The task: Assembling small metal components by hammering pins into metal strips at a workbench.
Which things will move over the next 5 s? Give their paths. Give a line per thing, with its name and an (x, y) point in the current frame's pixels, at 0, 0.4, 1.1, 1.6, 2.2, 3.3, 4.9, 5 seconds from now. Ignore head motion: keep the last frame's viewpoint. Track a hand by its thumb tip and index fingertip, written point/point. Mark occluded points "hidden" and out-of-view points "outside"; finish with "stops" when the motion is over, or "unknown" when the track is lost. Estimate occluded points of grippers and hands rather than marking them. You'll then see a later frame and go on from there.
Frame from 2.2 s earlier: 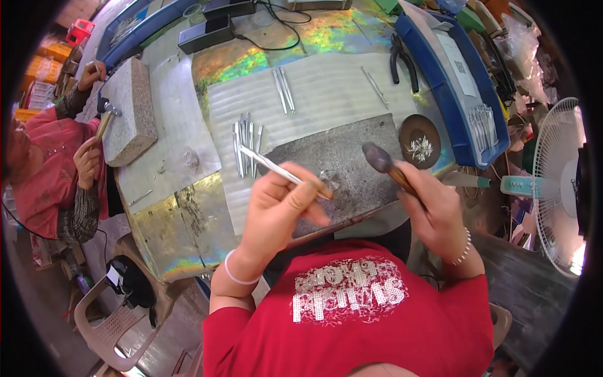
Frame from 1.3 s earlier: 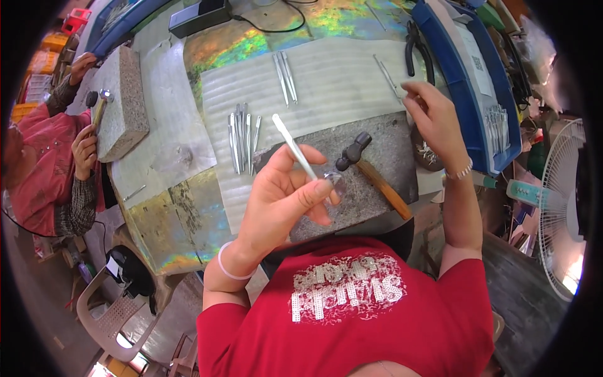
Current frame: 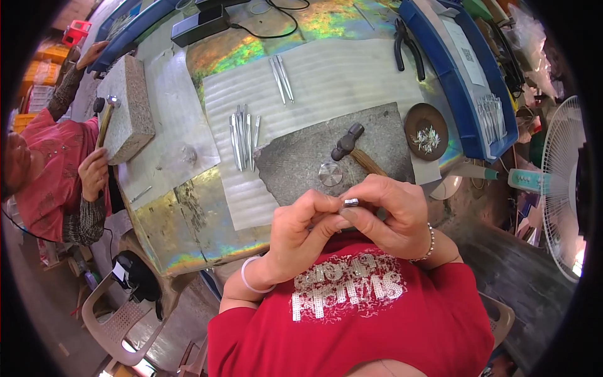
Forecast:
ball-peen hammer with wooden handle: (366, 162) (366, 162) (366, 162) (366, 162) (366, 162) (367, 161) (359, 212) (361, 208)
flat tapered metal strip: (347, 204) (350, 205) (346, 225) (352, 210) (315, 193) (285, 169) (336, 189) (337, 189)
tapered metal strip with pin: (354, 202) (356, 203) (350, 225) (356, 210) (385, 157) (384, 72) stops
left hand: (341, 220)/(338, 209) (345, 220)/(339, 208) (355, 210)/(349, 207) (361, 189)/(357, 186) (322, 200)/(316, 188) (304, 178)/(303, 170) (335, 202)/(337, 182) (336, 200)/(339, 184)
right hand: (346, 213)/(350, 197) (346, 215)/(351, 201) (353, 186)/(362, 193) (359, 164)/(368, 175) (393, 110)/(390, 120) (381, 181)/(379, 158) (346, 219)/(344, 196) (353, 216)/(351, 191)

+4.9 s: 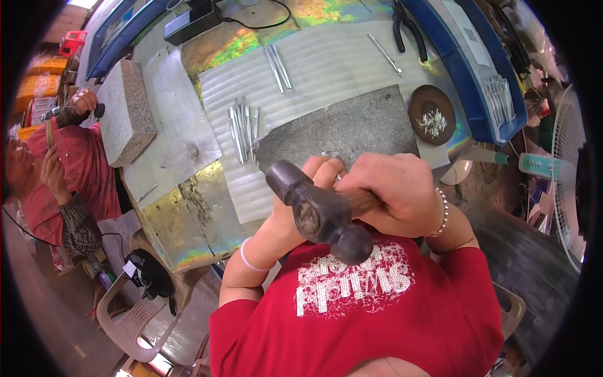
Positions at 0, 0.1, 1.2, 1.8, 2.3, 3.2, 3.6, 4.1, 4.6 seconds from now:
ball-peen hammer with wooden handle: (356, 203) (361, 196) (407, 211) (417, 223) (466, 200) (380, 136) stops
flat tapered metal strip: (338, 177) (339, 177) (341, 174) (341, 172) (341, 173) (357, 210) (362, 231) (346, 169) (327, 153)
tapered metal strip with pin: (384, 55) (384, 55) (384, 55) (384, 55) (384, 55) (384, 55) (384, 55) (383, 45) (381, 36)
left hand: (338, 191)/(338, 170) (339, 189)/(340, 171) (336, 173)/(337, 167) (335, 171)/(337, 166) (334, 176)/(337, 172) (344, 211)/(370, 228) (360, 256)/(374, 258) (333, 166)/(364, 160) (327, 161)/(340, 142)
right hand: (346, 209)/(341, 185) (353, 206)/(348, 179) (415, 231)/(402, 189) (417, 238)/(410, 195) (443, 227)/(450, 172) (350, 193)/(351, 201) (344, 249)/(356, 233) (363, 45)/(363, 41) (384, 41)/(384, 34)

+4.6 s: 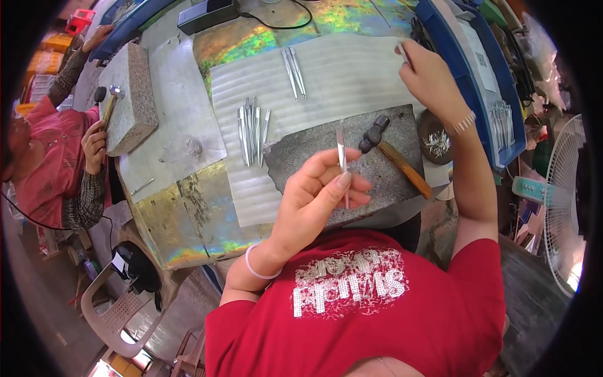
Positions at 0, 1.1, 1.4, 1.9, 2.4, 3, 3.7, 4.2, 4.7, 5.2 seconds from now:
flat tapered metal strip: (343, 167) (389, 204) (391, 211) (378, 222) (385, 229) (392, 248) (382, 236) (386, 241) (382, 247) (371, 228)
tapered metal strip with pin: (405, 57) (406, 207) (409, 212) (388, 224) (391, 230) (396, 249) (387, 238) (391, 242) (387, 248) (376, 227)
left hand: (343, 175)/(356, 157) (374, 219)/(375, 208) (377, 224)/(378, 216) (383, 219)/(372, 215) (397, 216)/(385, 211) (403, 238)/(390, 235) (387, 216)/(380, 220) (391, 224)/(383, 229) (384, 235)/(376, 238) (381, 227)/(370, 225)
right hand: (405, 60)/(405, 53) (387, 217)/(394, 204) (388, 220)/(397, 208) (389, 188)/(394, 195) (399, 180)/(404, 191) (412, 205)/(414, 213) (402, 190)/(399, 199) (404, 194)/(402, 202) (388, 205)/(390, 211) (371, 194)/(378, 197)

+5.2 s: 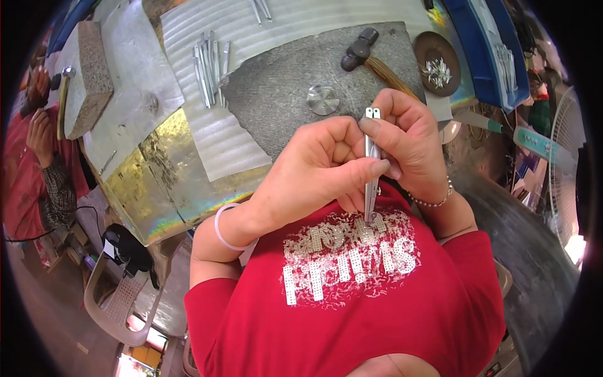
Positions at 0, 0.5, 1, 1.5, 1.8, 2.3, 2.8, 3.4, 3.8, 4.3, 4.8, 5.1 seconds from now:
flat tapered metal strip: (368, 165) (309, 149) (312, 156) (314, 159) (306, 158) (303, 158) (310, 164) (333, 160) (356, 158) (392, 171) (393, 159) (386, 159)
tapered metal strip with pin: (376, 162) (327, 147) (334, 153) (342, 153) (330, 154) (319, 156) (322, 161) (343, 158) (361, 158) (393, 171) (393, 159) (385, 158)
left hand: (382, 163)/(366, 162) (318, 134)/(309, 138) (328, 151)/(310, 151) (320, 136)/(309, 150) (312, 146)/(299, 152) (304, 149)/(297, 151) (305, 152)/(305, 152) (327, 149)/(325, 154) (351, 143)/(350, 154) (394, 169)/(382, 171) (393, 145)/(384, 154) (387, 145)/(375, 154)
right hand: (365, 120)/(374, 124) (298, 99)/(312, 103) (313, 106)/(326, 109) (318, 94)/(327, 98) (303, 100)/(315, 105) (285, 106)/(296, 116) (284, 119)/(295, 123) (313, 109)/(323, 114) (340, 110)/(347, 115) (390, 125)/(388, 126) (397, 109)/(393, 116) (388, 110)/(386, 116)

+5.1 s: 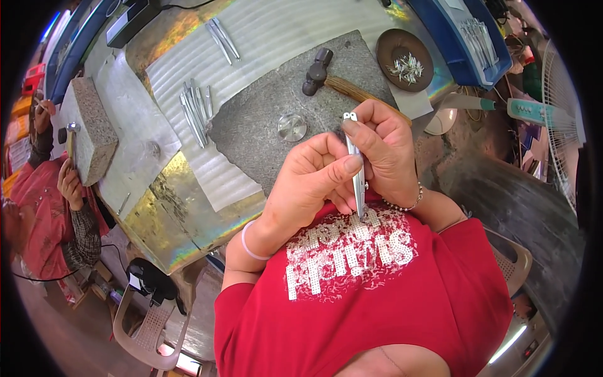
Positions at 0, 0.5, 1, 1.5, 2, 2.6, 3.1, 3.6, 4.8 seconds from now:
ball-peen hammer with wooden handle: (347, 89) (347, 89) (347, 89) (349, 87) (361, 104) (360, 142) (377, 133) (396, 173) (343, 93)
flat tapered metal strip: (355, 168) (332, 150) (246, 142) (244, 141) (253, 140) (302, 154) (313, 140) (312, 138) (224, 124)
tapered metal strip with pin: (361, 166) (360, 155) (353, 63) (342, 6) stops
left hand: (352, 156)/(347, 165) (336, 154)/(328, 153) (269, 147)/(256, 135) (272, 141)/(268, 132) (276, 136)/(273, 130) (285, 154)/(295, 134) (296, 147)/(305, 130) (304, 138)/(304, 129) (240, 132)/(256, 123)
right hand: (349, 123)/(351, 127) (360, 92)/(356, 105) outside (364, 106)/(356, 73) (371, 122)/(367, 92) (341, 186)/(329, 142) (369, 168)/(352, 111) (405, 191)/(381, 141) (369, 115)/(350, 81)

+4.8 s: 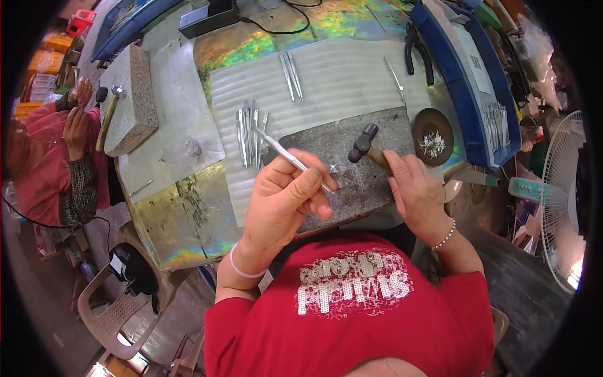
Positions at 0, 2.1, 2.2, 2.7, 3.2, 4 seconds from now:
flat tapered metal strip: (294, 160) (373, 214) (374, 214) (384, 216) (385, 217) (273, 116)
tapered metal strip with pin: (394, 78) (379, 215) (380, 214) (389, 216) (390, 217) (413, 71)
left hand: (307, 171)/(319, 168) (386, 204)/(379, 204) (387, 203)/(380, 203) (400, 205)/(386, 203) (406, 207)/(387, 204) (281, 103)/(277, 109)
right hand: (394, 181)/(389, 150) (393, 180)/(397, 187) (393, 177)/(397, 185) (399, 168)/(406, 180) (406, 169)/(408, 181) (400, 40)/(404, 46)

